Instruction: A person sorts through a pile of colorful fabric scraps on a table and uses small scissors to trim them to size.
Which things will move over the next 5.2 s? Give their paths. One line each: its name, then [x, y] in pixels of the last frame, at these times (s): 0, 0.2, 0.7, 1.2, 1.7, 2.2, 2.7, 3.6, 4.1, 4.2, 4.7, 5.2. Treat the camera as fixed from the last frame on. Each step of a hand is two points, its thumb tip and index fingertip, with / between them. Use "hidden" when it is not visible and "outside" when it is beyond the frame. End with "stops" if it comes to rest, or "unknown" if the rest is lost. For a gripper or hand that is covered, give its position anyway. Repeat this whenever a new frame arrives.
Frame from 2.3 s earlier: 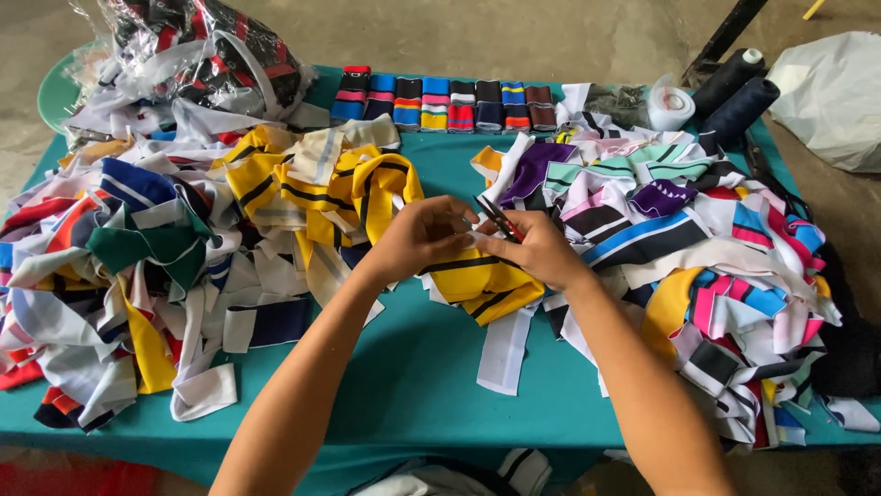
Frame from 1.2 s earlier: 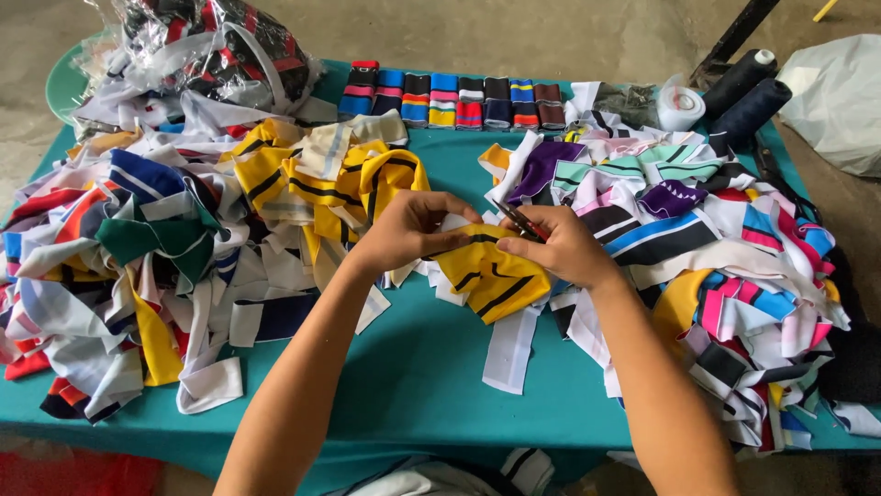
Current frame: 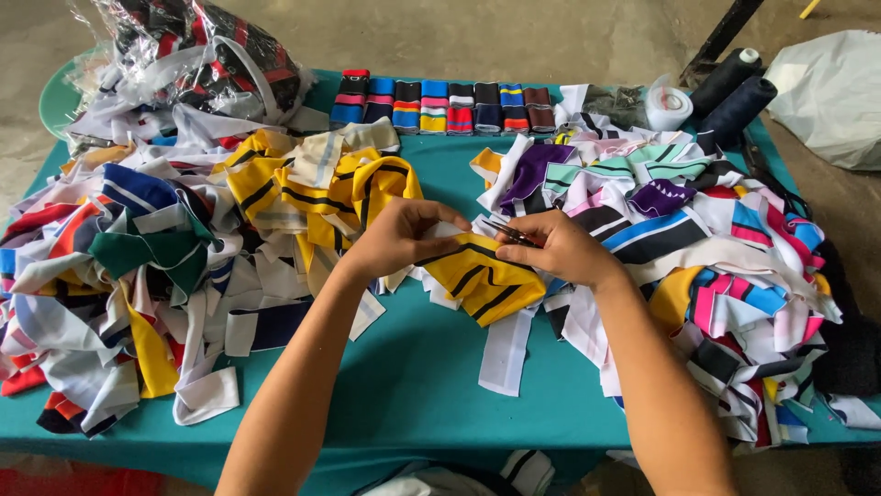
small red-handled thread snips: [511, 234] [517, 231] [527, 224] [528, 234] [533, 231] [525, 237] stops
left hand: [459, 245]/[472, 223] [459, 245]/[472, 221] [454, 243]/[468, 214] [456, 248]/[475, 215] [458, 247]/[478, 211] [464, 254]/[484, 219] [464, 262]/[486, 225] stops
right hand: [499, 253]/[491, 249] [497, 243]/[486, 232] [502, 225]/[503, 221] [496, 224]/[500, 240] [503, 222]/[519, 238] [491, 226]/[503, 246] [482, 232]/[499, 253] [488, 232]/[505, 256] stops

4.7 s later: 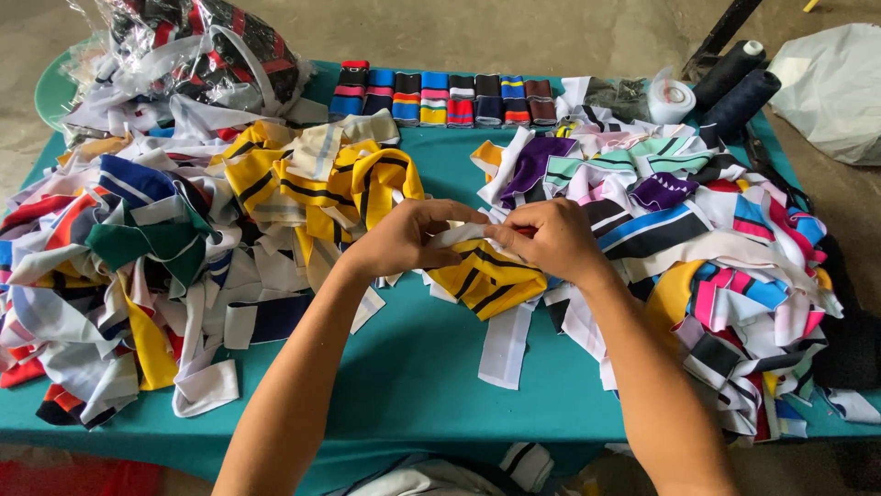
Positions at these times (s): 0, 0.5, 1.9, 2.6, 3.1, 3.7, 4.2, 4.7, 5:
small red-handled thread snips: [522, 230] [521, 231] [511, 233] [507, 236] stops
left hand: [463, 257]/[490, 216] [462, 258]/[490, 217] [465, 261]/[495, 216] [467, 263]/[496, 210] [466, 265]/[495, 213] [467, 266]/[497, 211] [466, 265]/[496, 209] [461, 263]/[488, 196] [459, 262]/[485, 185]
right hand: [487, 223]/[508, 248] [487, 224]/[508, 248] [480, 231]/[505, 253] [474, 235]/[505, 256] [470, 237]/[504, 259] [465, 242]/[496, 260] [462, 243]/[482, 259] [492, 224]/[501, 250] [462, 259]/[456, 228]

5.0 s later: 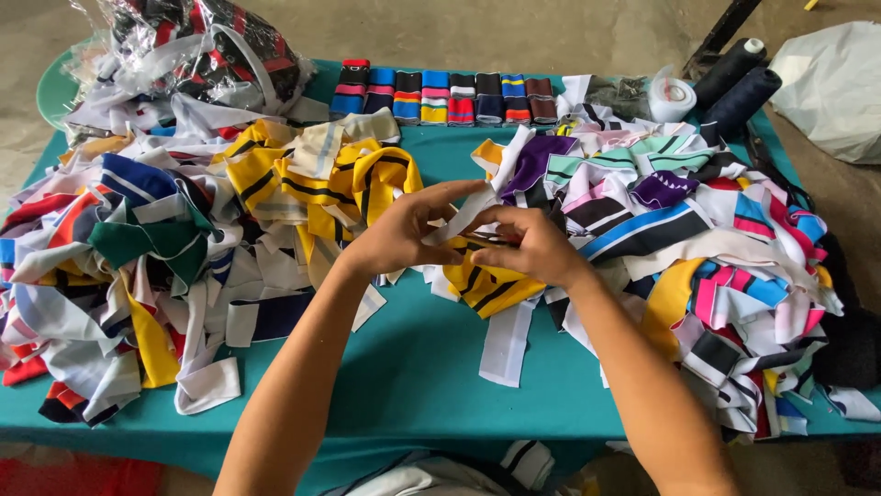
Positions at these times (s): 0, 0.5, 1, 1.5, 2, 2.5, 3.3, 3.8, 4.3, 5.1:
small red-handled thread snips: [504, 236] [487, 231] [506, 208] [498, 198] [557, 185] [506, 210] [540, 193] [540, 193] [521, 204] [538, 207]
yellow fabric strip with black stripes and white edge: [489, 278] [473, 270] [489, 261] [469, 250] [461, 245] [468, 254] [479, 236] [475, 229] [469, 238] [488, 237]
left hand: [461, 260]/[487, 184] [463, 222]/[470, 174] [471, 197]/[494, 253] [432, 178]/[438, 195] [414, 165]/[421, 191] [462, 197]/[456, 192] [462, 185]/[467, 208] [446, 187]/[423, 159] [444, 185]/[450, 152] [424, 167]/[440, 159]
right hand: [464, 257]/[457, 226] [458, 260]/[461, 255] [489, 236]/[485, 173] [481, 223]/[482, 201] [522, 223]/[538, 212] [483, 238]/[470, 224] [502, 196]/[501, 203] [500, 196]/[497, 204] [480, 213]/[482, 214] [499, 218]/[483, 193]

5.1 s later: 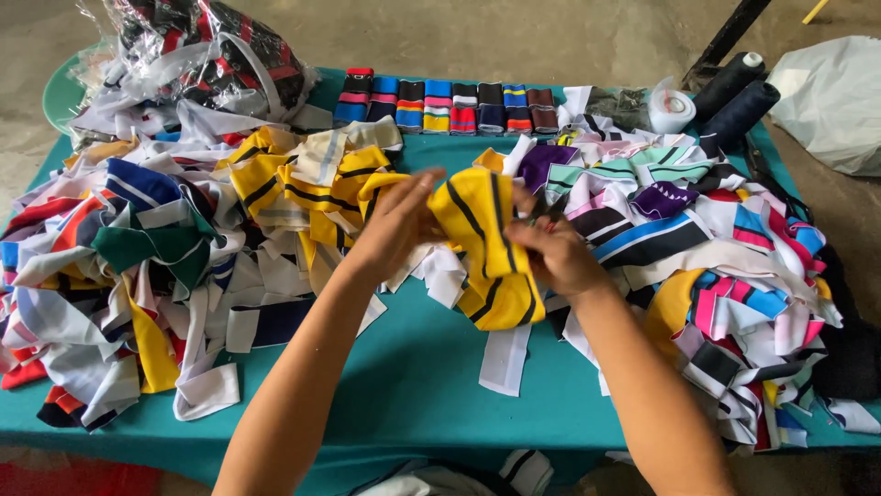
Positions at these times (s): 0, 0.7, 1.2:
left hand: [428, 178]/[443, 169] [471, 229]/[471, 163] [473, 213]/[473, 189]
right hand: [501, 229]/[485, 204] [493, 217]/[498, 228] [495, 221]/[483, 206]

